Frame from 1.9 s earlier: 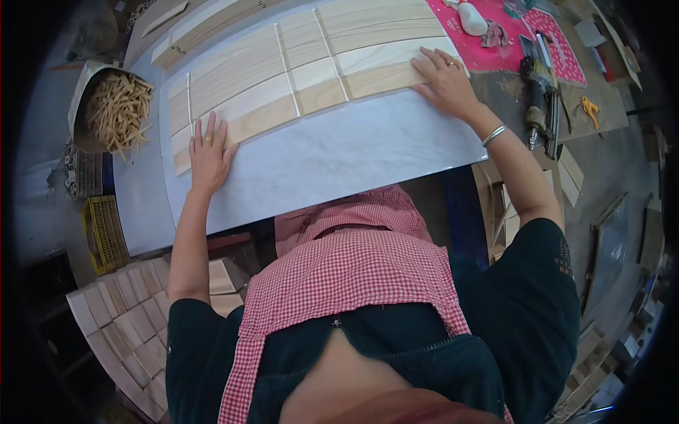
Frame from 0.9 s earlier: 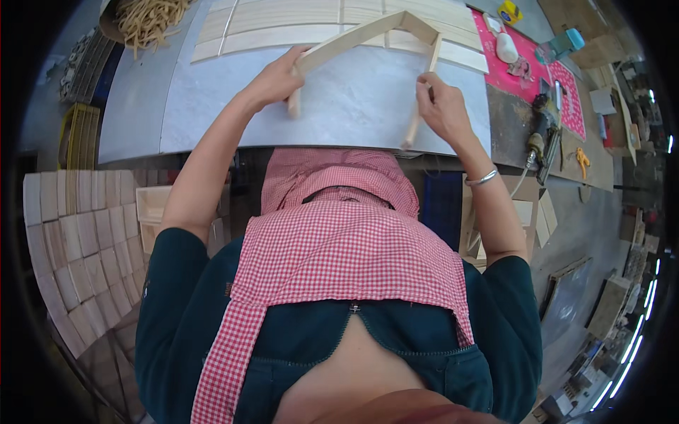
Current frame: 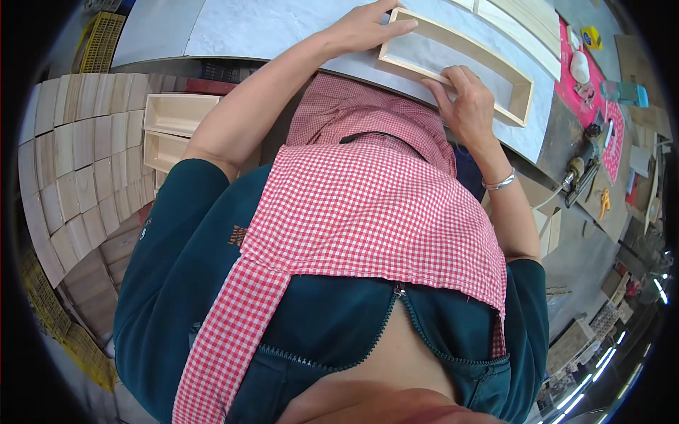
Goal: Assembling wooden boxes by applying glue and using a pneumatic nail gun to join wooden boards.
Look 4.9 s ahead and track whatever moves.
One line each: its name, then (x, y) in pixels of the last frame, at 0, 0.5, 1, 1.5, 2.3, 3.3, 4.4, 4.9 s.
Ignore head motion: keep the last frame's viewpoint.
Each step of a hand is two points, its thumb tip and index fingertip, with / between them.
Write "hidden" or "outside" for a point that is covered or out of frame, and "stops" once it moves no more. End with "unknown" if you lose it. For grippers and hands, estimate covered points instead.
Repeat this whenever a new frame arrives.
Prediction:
folding wooden box frame: (458, 64) (461, 63) (460, 64) (442, 68) (464, 31) (514, 49) (510, 31) (505, 32)
pneumatic nail gun: (585, 159) (585, 159) (585, 159) (585, 159) (598, 152) (513, 141) (503, 134) (498, 133)
left hand: (403, 36)/(403, 13) (385, 71)/(394, 14) (389, 75)/(396, 17) (366, 73)/(376, 19) (393, 47)/(399, 29) (453, 66)/(442, 18) (467, 30)/(446, 18) (456, 33)/(445, 22)
right hand: (430, 80)/(443, 79) (405, 74)/(403, 60) (396, 76)/(381, 62) (522, 95)/(540, 80) (576, 157)/(585, 165) (452, 170)/(465, 144) (446, 161)/(466, 141) (448, 161)/(470, 143)

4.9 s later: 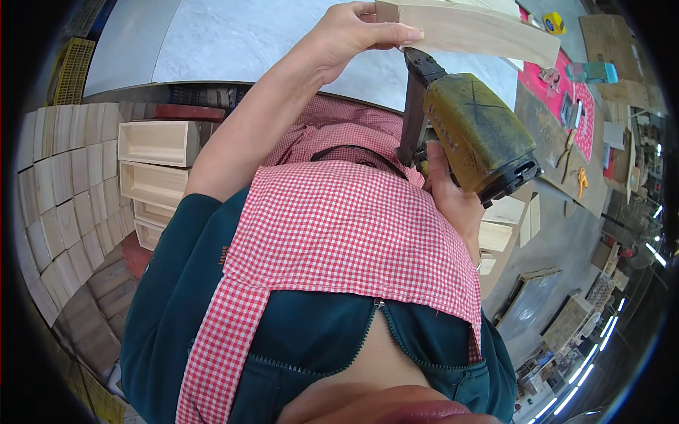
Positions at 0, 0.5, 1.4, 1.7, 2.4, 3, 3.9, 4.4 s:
folding wooden box frame: (469, 29) (469, 28) (378, 40) (378, 40) (378, 40) (383, 19) (374, 34) (378, 31)
pneumatic nail gun: (469, 127) (501, 130) (539, 148) stops
white glue bottle with red nozzle: (545, 50) (545, 50) (545, 50) (538, 50) (471, 47) (374, 45) (382, 6) (451, 32)
left hand: (421, 35)/(409, 25) (416, 24)/(404, 23) (251, 47)/(254, 44) (218, 49)/(227, 54) (300, 67)/(289, 43) (311, 50)/(303, 37) (309, 53)/(302, 40) (305, 55)/(299, 40)
right hand: (422, 160)/(442, 140) (461, 148)/(478, 141) (546, 70)/(555, 69) (528, 50)/(542, 59) (478, 55)/(494, 47) (372, 53)/(400, 25) (375, 10)/outside (446, 34)/(476, 25)

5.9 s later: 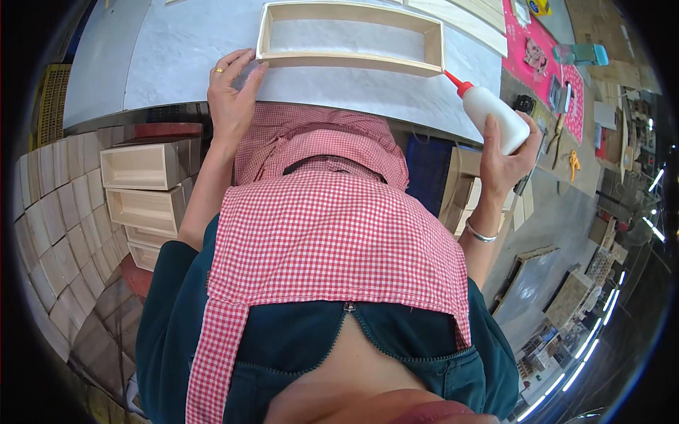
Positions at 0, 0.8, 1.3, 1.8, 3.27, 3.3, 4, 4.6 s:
folding wooden box frame: (352, 37) (349, 29) (351, 34) (353, 40) (310, 21) (309, 19) (318, 28) (342, 33)
white glue bottle with red nozzle: (492, 117) (353, 71) (436, 95) (487, 116) (534, 46) stops
flat wooden base panel: hidden hidden hidden hidden (478, 221) (478, 221) (483, 221) (454, 40)
right hand: (489, 116)/(517, 112) (342, 78)/(379, 50) (434, 96)/(464, 86) (487, 116)/(511, 116) (474, 244)/(466, 253) (464, 246)/(455, 256) (471, 211)/(464, 226) (484, 115)/(507, 71)

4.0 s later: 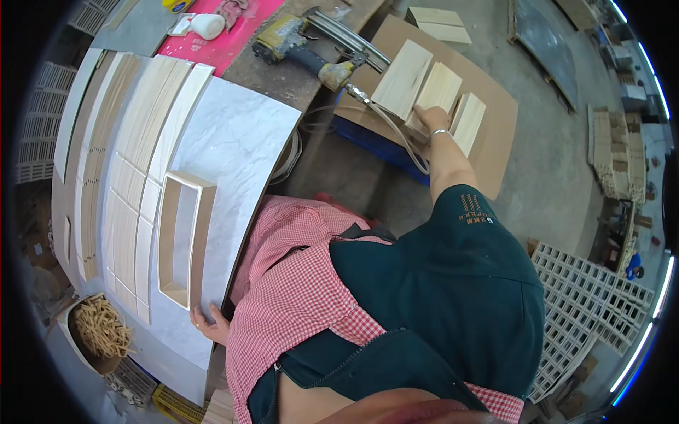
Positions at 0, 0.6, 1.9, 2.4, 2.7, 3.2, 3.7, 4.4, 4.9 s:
folding wooden box frame: (186, 240) (183, 244) (198, 254) (199, 247) (201, 248) (204, 249) (200, 237) (201, 248) (204, 249)
flat wooden base panel: (436, 93) (174, 177) (174, 257) (174, 248) (177, 248) (176, 243) (169, 231) (170, 237) (175, 240)
left hand: (210, 306)/(198, 305) (204, 297)/(193, 296) (191, 299)/(189, 299) (192, 301)/(188, 302) (195, 304)/(192, 305) (199, 308)/(195, 308) (202, 254)/(179, 250) (212, 219)/(186, 215) (211, 214)/(184, 213)
right hand: (420, 104)/(436, 114) (241, 150)/(185, 137) (200, 200)/(163, 204) (217, 166)/(213, 162) (219, 168)/(218, 167) (218, 173)/(221, 173) (181, 167)/(182, 163) (183, 169)/(186, 167) (190, 169)/(183, 166)

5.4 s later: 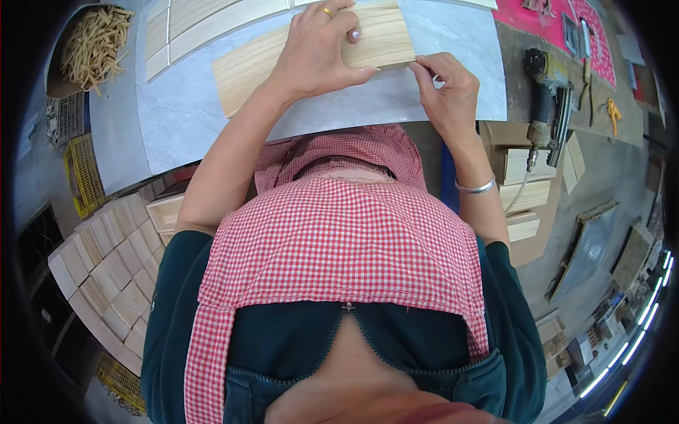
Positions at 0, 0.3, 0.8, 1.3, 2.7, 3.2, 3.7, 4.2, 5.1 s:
folding wooden box frame: (390, 67) (390, 67) (393, 67) (259, 106) (270, 108) (267, 110) hidden hidden (328, 84)
pneumatic nail gun: (544, 98) (544, 98) (543, 80) (563, 77) (484, 62) (478, 53) (475, 23) outside (452, 77)
left hand: (373, 68)/(354, 38) (372, 69)/(353, 38) (375, 67)/(354, 35) (402, 67)/(381, 39) (404, 69)/(393, 41) (402, 73)/(390, 44) (403, 59)/(392, 23) (406, 59)/(390, 22) (295, 96)/(280, 65)
right hand: (418, 69)/(418, 65) (418, 67)/(415, 64) (528, 76)/(547, 72) (550, 88)/(563, 98) (472, 81)/(480, 80) (466, 71)/(476, 71) (467, 40)/(483, 53) (451, 19)/(467, 27) (445, 99)/(460, 99)

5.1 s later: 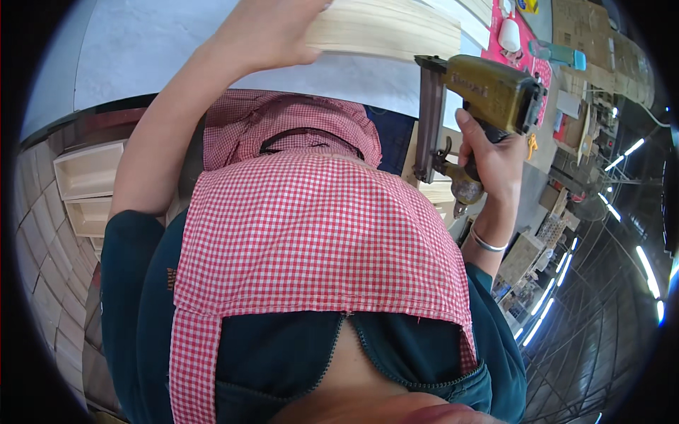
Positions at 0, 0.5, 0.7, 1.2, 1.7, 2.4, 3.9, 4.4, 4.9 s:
folding wooden box frame: (355, 56) (368, 56) (364, 53) (319, 28) (332, 26) (334, 32) hidden (307, 21) (306, 18)
pneumatic nail gun: (480, 104) (474, 100) (472, 100) (461, 94) (440, 81) (432, 55) (495, 20) (487, 29) (496, 39)
flat wooden base panel: (361, 26) (377, 29) (376, 29) (384, 24) (385, 14) outside (380, 21) (405, 35) (406, 36)
left hand: (314, 52)/(313, 15) (332, 61)/(324, 28) (328, 60)/(319, 27) (309, 62)/(305, 26) (329, 66)/(330, 26) (340, 69)/(344, 17) (374, 22)/outside (381, 56)/(395, 21) (379, 53)/(394, 21)
right hand: (464, 114)/(470, 117) (451, 112)/(457, 116) (449, 113)/(455, 114) (434, 117)/(446, 102) (411, 111)/(425, 92) (407, 77)/(421, 80) (477, 33)/(484, 39) (472, 41)/(477, 47) (485, 44)/(492, 58)

